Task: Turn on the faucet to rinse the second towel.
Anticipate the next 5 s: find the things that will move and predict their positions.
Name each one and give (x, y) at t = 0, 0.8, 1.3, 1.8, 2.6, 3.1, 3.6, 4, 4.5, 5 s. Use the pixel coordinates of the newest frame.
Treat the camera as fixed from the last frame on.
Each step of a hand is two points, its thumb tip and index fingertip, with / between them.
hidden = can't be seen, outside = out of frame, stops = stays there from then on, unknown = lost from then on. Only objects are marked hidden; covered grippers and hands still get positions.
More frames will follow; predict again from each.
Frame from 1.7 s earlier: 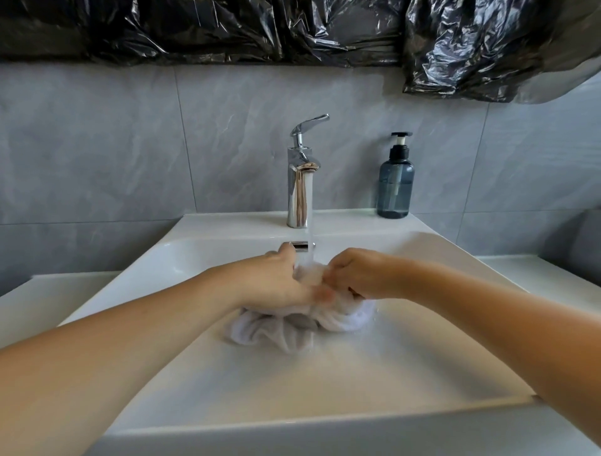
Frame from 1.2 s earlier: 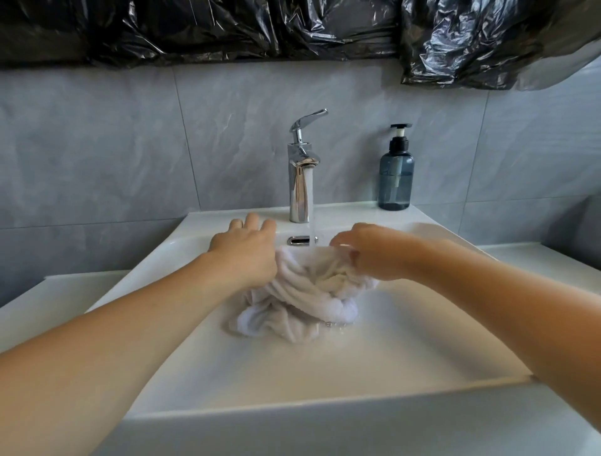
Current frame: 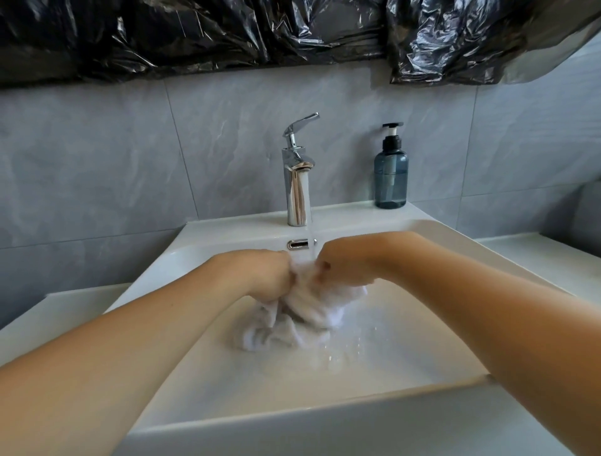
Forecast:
wet white towel: (299, 306) (308, 306) (310, 302) (309, 297) (311, 312) (315, 310) (317, 313) (315, 297) (327, 288) (318, 300)
left hand: (288, 284)/(288, 289) (294, 273)/(288, 286) (318, 291)/(303, 294) (305, 289)/(285, 287) (297, 275)/(291, 277) (299, 273)/(289, 284) (292, 265)/(280, 266) (265, 268)/(262, 250) (314, 273)/(296, 275) (282, 258)/(287, 258)
right hand: (327, 273)/(335, 278) (324, 272)/(330, 280) (328, 268)/(329, 271) (319, 254)/(335, 256) (331, 278)/(326, 274) (326, 279)/(334, 280) (320, 296)/(327, 282) (332, 268)/(338, 264) (329, 233)/(346, 251) (317, 287)/(319, 266)

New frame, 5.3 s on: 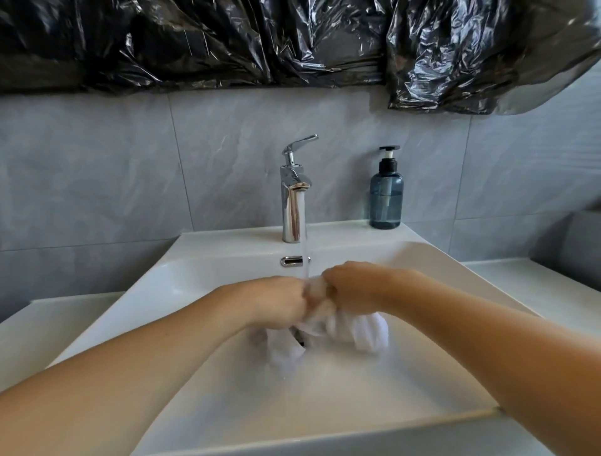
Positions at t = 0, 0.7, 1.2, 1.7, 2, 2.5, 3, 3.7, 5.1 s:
wet white towel: (324, 322) (326, 308) (327, 308) (309, 309) (309, 314) (299, 326) (313, 331) (295, 325) (290, 335)
left hand: (299, 302)/(298, 310) (345, 331)/(330, 309) (312, 305)/(295, 313) (298, 277)/(276, 282) (290, 293)/(288, 280) (281, 298)/(285, 286) (298, 296)/(292, 304) (252, 290)/(271, 277) (285, 285)/(278, 290)
right hand: (335, 295)/(334, 296) (332, 279)/(336, 293) (342, 256)/(339, 267) (338, 278)/(338, 281) (329, 306)/(313, 281) (312, 309)/(318, 311) (321, 304)/(331, 304) (298, 320)/(312, 302) (312, 304)/(328, 310)

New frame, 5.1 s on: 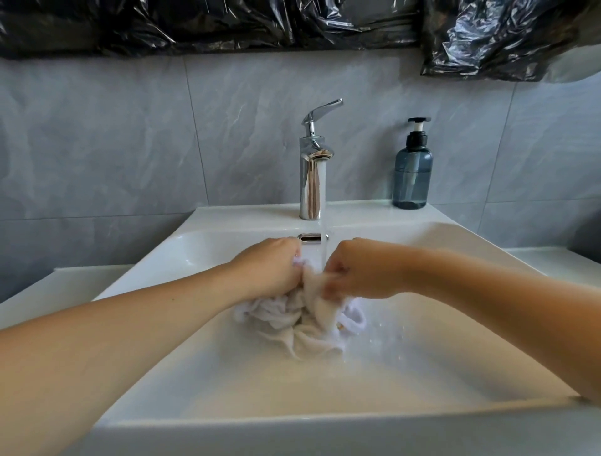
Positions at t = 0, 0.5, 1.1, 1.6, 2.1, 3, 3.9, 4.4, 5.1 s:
wet white towel: (305, 312) (302, 312) (319, 309) (337, 302) (329, 302) (334, 307) (343, 295) (339, 275) (343, 308)
left hand: (302, 261)/(294, 266) (303, 279)/(277, 290) (296, 270)/(291, 266) (321, 268)/(308, 272) (303, 288)/(291, 274) (317, 255)/(299, 268) (318, 276)/(292, 277) (283, 200)/(288, 206) (319, 271)/(309, 268)
right hand: (329, 282)/(346, 289) (323, 302)/(322, 286) (319, 278)/(335, 285) (360, 278)/(359, 283) (325, 283)/(310, 244) (340, 276)/(350, 284) (371, 265)/(379, 273) (319, 225)/(337, 221) (345, 275)/(357, 281)

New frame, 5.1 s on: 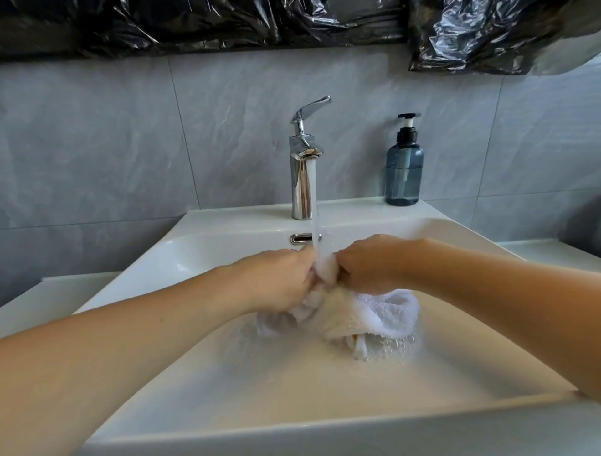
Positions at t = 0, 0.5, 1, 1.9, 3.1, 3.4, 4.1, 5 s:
wet white towel: (338, 308) (338, 305) (333, 280) (336, 314) (334, 322) (337, 320) (336, 304) (333, 315)
left hand: (312, 271)/(302, 269) (294, 266)/(278, 278) (265, 235)/(256, 230) (311, 282)/(303, 292) (293, 280)/(289, 294) (299, 280)/(291, 293) (300, 305)/(282, 303) (308, 269)/(307, 282)
right hand: (339, 274)/(351, 280) (316, 272)/(341, 289) (373, 228)/(373, 230) (338, 283)/(346, 270) (318, 280)/(345, 285) (324, 279)/(350, 284) (345, 263)/(337, 267) (332, 278)/(336, 282)

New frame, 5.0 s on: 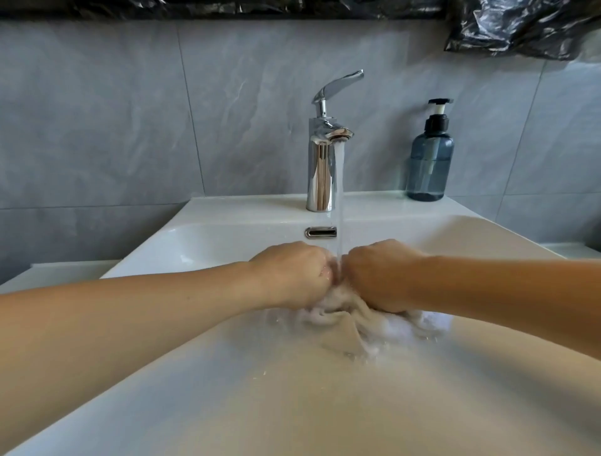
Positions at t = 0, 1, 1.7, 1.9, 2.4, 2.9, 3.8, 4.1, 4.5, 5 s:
wet white towel: (352, 318) (362, 323) (353, 306) (348, 309) (340, 297) (347, 299) (340, 292) (317, 290) (326, 293) (334, 307)
left hand: (326, 266)/(324, 280) (352, 284)/(331, 290) (336, 266)/(313, 274) (330, 262)/(312, 275) (311, 251)/(290, 264) (328, 272)/(309, 281) (335, 262)/(317, 262) (270, 243)/(283, 232) (326, 261)/(316, 261) (351, 275)/(340, 291)
right hand: (352, 277)/(355, 282) (352, 286)/(361, 279) (353, 284)/(368, 271) (348, 291)/(364, 275) (347, 292)/(360, 274) (349, 276)/(368, 267) (356, 236)/(364, 228) (343, 280)/(335, 232) (347, 242)/(364, 252) (358, 258)/(366, 267)

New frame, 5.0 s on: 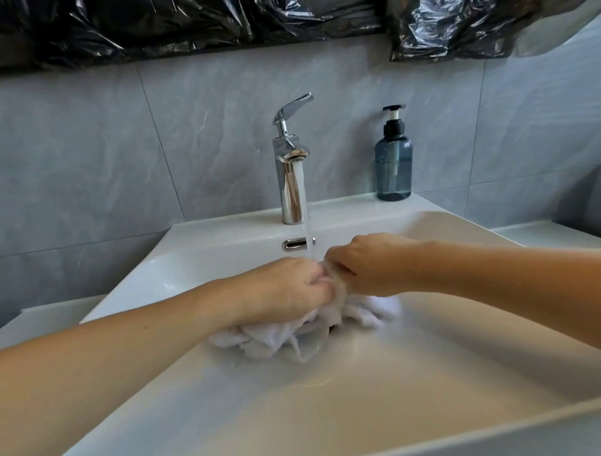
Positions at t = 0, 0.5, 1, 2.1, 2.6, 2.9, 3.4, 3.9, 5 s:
wet white towel: (315, 315) (307, 312) (305, 300) (308, 316) (303, 311) (304, 316) (307, 318) (308, 305) (326, 297)
left hand: (326, 282)/(317, 299) (293, 271)/(279, 287) (317, 272)/(309, 281) (316, 283)/(301, 297) (298, 270)/(292, 265) (309, 276)/(291, 290) (310, 276)/(293, 290) (302, 302)/(270, 299) (302, 250)/(293, 255)
right hand: (332, 265)/(342, 272) (323, 290)/(338, 291) (337, 258)/(347, 236) (327, 287)/(355, 290) (320, 289)/(332, 288) (327, 290)/(343, 294) (327, 288)/(342, 295) (347, 280)/(357, 279) (340, 280)/(348, 283)

